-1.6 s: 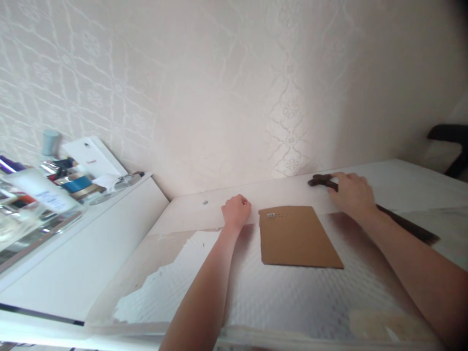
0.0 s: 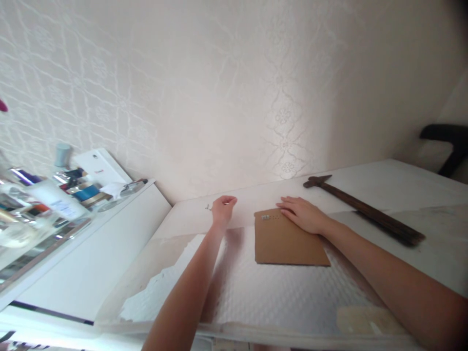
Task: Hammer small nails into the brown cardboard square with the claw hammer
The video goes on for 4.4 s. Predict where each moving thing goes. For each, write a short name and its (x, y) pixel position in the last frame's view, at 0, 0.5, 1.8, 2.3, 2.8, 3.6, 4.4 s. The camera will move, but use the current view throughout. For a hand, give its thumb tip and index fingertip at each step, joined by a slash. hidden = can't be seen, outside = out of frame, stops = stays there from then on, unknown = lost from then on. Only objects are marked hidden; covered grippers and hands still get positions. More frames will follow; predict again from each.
dark wooden-handled hammer: (355, 203) (355, 203) (355, 203) (355, 203) (355, 203) (336, 188) (307, 197)
small metal nail: (235, 200) (269, 211) (272, 214) (272, 215) (271, 216) (271, 217) hidden
left hand: (234, 200)/(234, 200) (268, 211)/(270, 212) (270, 216)/(273, 217) (271, 217)/(273, 218) (270, 208)/(273, 218) (257, 195)/(271, 208) (256, 194)/(271, 216)
right hand: (281, 210)/(276, 207) (282, 210)/(276, 207) (283, 211)/(276, 207) (283, 210)/(277, 207) (306, 190)/(304, 186) (318, 183)/(313, 172) (297, 200)/(285, 196)

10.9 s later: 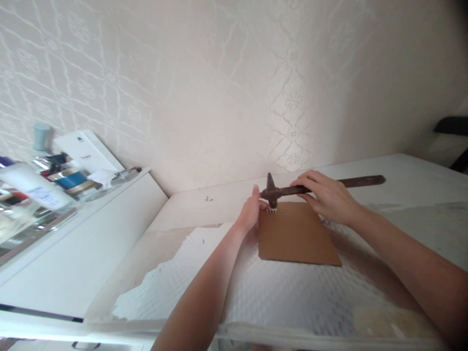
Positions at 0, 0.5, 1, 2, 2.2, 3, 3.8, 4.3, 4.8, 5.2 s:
dark wooden-handled hammer: (314, 187) (316, 187) (330, 187) (360, 200) stops
small metal nail: hidden hidden hidden hidden hidden (210, 200) (240, 191) (277, 206) stops
left hand: (255, 185)/(270, 210) (256, 184)/(273, 200) (256, 184)/(272, 199) (206, 203)/(207, 200) (206, 203)/(208, 203) (206, 203)/(206, 202) (240, 188)/(242, 190) (276, 206)/(279, 207) (275, 209)/(279, 210) (274, 211)/(278, 212)
right hand: (302, 192)/(292, 190) (305, 191)/(294, 189) (311, 188)/(301, 179) (332, 188)/(332, 182) (329, 185)/(331, 178) (313, 190)/(310, 182) (282, 225)/(272, 202) stops

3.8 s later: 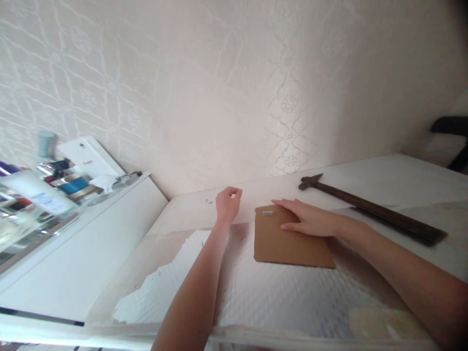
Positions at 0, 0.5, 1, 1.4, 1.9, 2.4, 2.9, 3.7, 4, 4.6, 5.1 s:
dark wooden-handled hammer: (359, 203) (359, 203) (359, 203) (359, 203) (359, 203) (359, 203) (359, 203) (358, 200) (363, 200) (323, 186) (317, 189)
small metal nail: (238, 194) (275, 208) (275, 209) (276, 210) (275, 210) (275, 211) (276, 211) stops
left hand: (239, 191)/(240, 192) (275, 209)/(278, 209) (273, 211)/(277, 212) (272, 213)/(276, 214) (272, 211)/(276, 212) (272, 213)/(276, 213) (274, 214)/(277, 213) (273, 207)/(276, 212) (269, 198)/(275, 209) (274, 212)/(275, 209) (276, 212)/(275, 209)
right hand: (281, 227)/(271, 204) (281, 229)/(269, 203) (281, 228)/(268, 203) (280, 229)/(269, 203) (281, 229)/(268, 208) (281, 227)/(269, 209) (281, 227)/(269, 210) (334, 190)/(335, 179) (329, 186)/(328, 177) (305, 188)/(295, 179) (303, 193)/(289, 186)

